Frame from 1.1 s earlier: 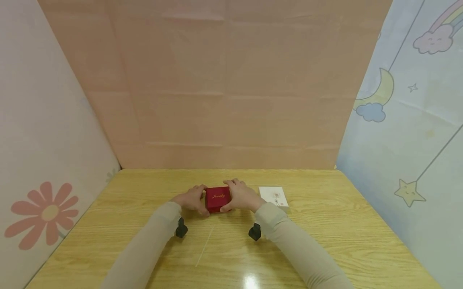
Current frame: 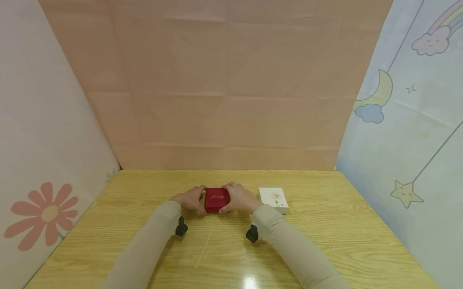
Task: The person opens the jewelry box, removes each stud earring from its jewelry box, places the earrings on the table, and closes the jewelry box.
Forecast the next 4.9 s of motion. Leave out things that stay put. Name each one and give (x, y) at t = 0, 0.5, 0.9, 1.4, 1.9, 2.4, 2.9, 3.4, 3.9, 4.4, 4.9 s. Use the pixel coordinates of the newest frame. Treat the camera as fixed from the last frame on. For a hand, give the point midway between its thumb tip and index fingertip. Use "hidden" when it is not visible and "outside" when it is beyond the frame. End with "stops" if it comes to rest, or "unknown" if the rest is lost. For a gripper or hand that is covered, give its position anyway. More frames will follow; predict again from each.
red jewelry box lid: (218, 197) (217, 198) (217, 197) (218, 197) (217, 198) (217, 197) (217, 195) (218, 193) (221, 189) (249, 181) (289, 178)
right hand: (223, 200) (223, 201) (223, 201) (221, 200) (220, 202) (219, 202) (219, 200) (220, 197) (225, 191) (254, 184) (294, 181)

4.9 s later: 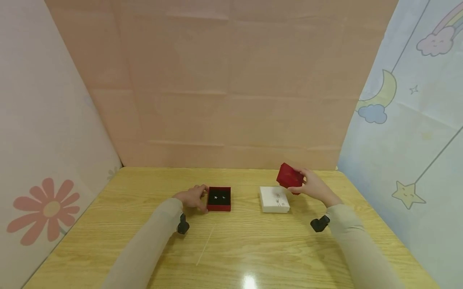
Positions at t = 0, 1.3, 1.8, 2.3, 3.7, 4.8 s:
red jewelry box lid: (290, 177) (303, 193) stops
right hand: (295, 181) (309, 196) (308, 196) (299, 175) (223, 198) (223, 201)

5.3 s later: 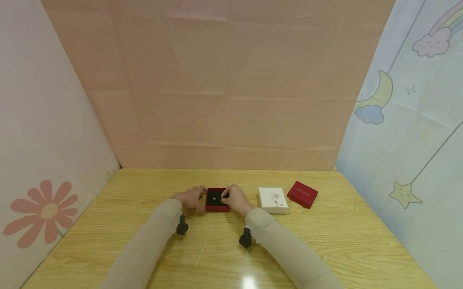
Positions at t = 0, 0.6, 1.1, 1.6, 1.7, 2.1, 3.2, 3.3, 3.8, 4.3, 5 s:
small stud earring: (221, 198) (220, 197) (225, 186) (235, 189) (232, 195) (229, 218) (230, 222) stops
right hand: (224, 202) (223, 200) (228, 187) (237, 191) (236, 198) (233, 222) (233, 226) (233, 226) (233, 227) (233, 219) (217, 186)

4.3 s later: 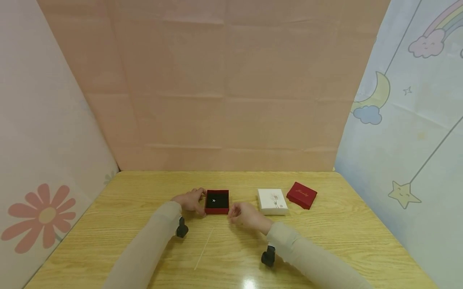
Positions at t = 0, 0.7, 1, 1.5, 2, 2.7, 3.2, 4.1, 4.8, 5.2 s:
small stud earring: (214, 201) (214, 201) (214, 201) (214, 201) (214, 201) (214, 200) (213, 200) (221, 183) (231, 200) (234, 210)
right hand: (233, 221) (217, 188) (215, 193) (215, 202) (215, 203) (215, 204) (215, 204) (223, 186) (234, 202) (237, 213)

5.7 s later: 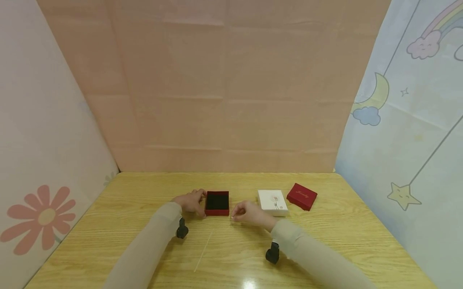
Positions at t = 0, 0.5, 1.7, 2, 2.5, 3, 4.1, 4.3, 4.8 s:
right hand: (235, 222) (235, 226) (235, 226) (235, 227) (234, 226) (236, 214) (302, 159) (300, 173) (299, 196)

